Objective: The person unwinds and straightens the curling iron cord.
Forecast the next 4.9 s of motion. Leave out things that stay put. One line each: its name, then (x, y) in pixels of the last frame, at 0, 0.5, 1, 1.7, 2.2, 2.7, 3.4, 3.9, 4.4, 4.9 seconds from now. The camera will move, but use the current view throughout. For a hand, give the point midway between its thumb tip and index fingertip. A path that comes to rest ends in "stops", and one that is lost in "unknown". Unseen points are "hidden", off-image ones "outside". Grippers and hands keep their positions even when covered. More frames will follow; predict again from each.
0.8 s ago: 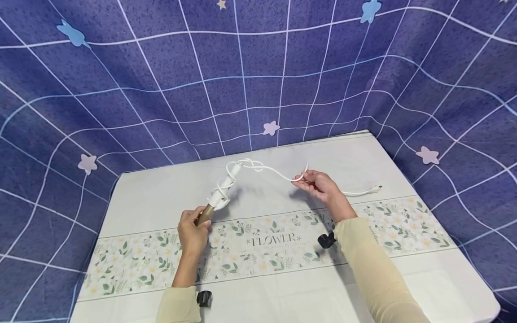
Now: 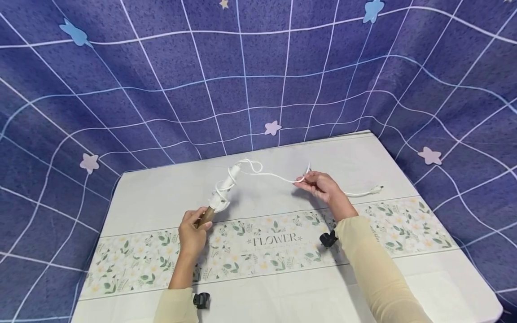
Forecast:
white and gold curling iron with cord: (221, 197) (226, 215) (203, 202) (194, 196) (197, 198) (196, 197) (197, 194) (199, 193) stops
left hand: (204, 215) (201, 223) (183, 223) (179, 220) (182, 222) (182, 220) (183, 218) (184, 217) (186, 215) (188, 214)
right hand: (298, 176) (316, 162) (320, 164) (315, 168) (308, 169) (301, 173) (299, 166) (273, 174) (261, 184) (251, 189)

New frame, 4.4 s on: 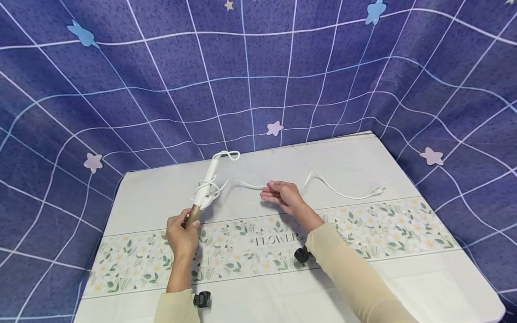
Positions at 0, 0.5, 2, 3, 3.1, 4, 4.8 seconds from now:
white and gold curling iron with cord: (204, 192) (206, 191) (216, 210) (199, 204) (203, 207) (186, 221) (153, 211)
left hand: (189, 215) (191, 214) (192, 224) (180, 223) (181, 225) (165, 235) (140, 238)
right hand: (264, 183) (253, 189) (278, 155) (289, 160) (291, 158) (311, 146) (306, 157)

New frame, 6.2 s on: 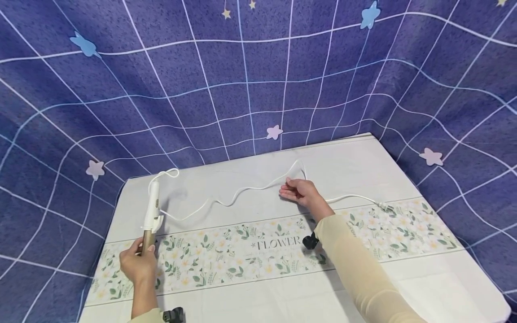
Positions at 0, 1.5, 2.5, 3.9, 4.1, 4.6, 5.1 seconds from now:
white and gold curling iron with cord: (152, 215) (185, 216) (176, 239) (137, 214) (137, 212) (145, 211) (151, 209)
left hand: (142, 241) (165, 238) (146, 251) (127, 243) (130, 241) (135, 240) (140, 237)
right hand: (280, 181) (230, 182) (277, 136) (277, 162) (269, 172) (265, 178) (261, 182)

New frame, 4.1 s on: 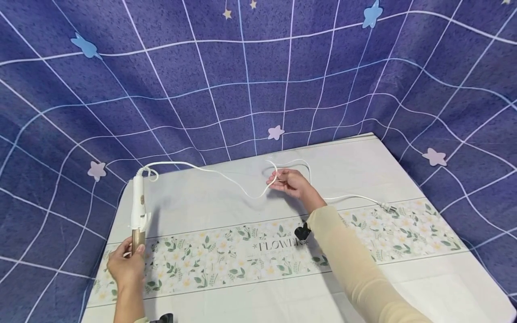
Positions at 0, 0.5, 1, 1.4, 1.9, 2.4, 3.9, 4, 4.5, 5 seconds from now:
white and gold curling iron with cord: (138, 214) (147, 212) (152, 210) (155, 209) (174, 207) (182, 203) (143, 225) (143, 225) (136, 225) (135, 230)
left hand: (131, 243) (137, 241) (141, 238) (143, 237) (158, 233) (165, 230) (123, 250) (124, 252) (119, 254) (112, 257)
right hand: (270, 173) (266, 178) (262, 182) (259, 185) (239, 187) (224, 207) (267, 166) (266, 170) (255, 189) (254, 195)

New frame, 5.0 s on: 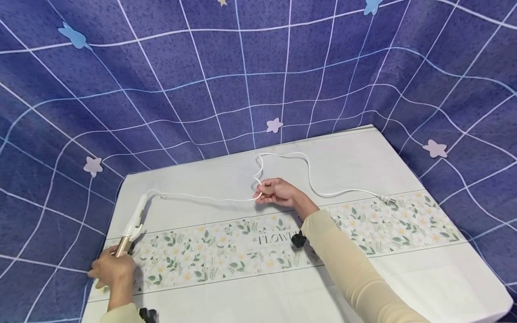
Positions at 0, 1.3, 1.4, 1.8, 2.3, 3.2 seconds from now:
right hand: (253, 190) (255, 193) (254, 193) (259, 190) (287, 181) (325, 184)

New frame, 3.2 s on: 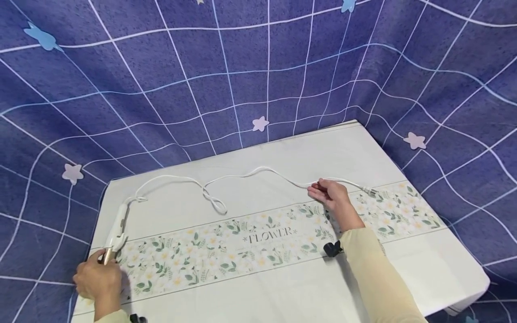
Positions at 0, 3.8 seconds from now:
white and gold curling iron with cord: (115, 235) (97, 242)
left hand: (98, 256) (86, 262)
right hand: (312, 180) (388, 170)

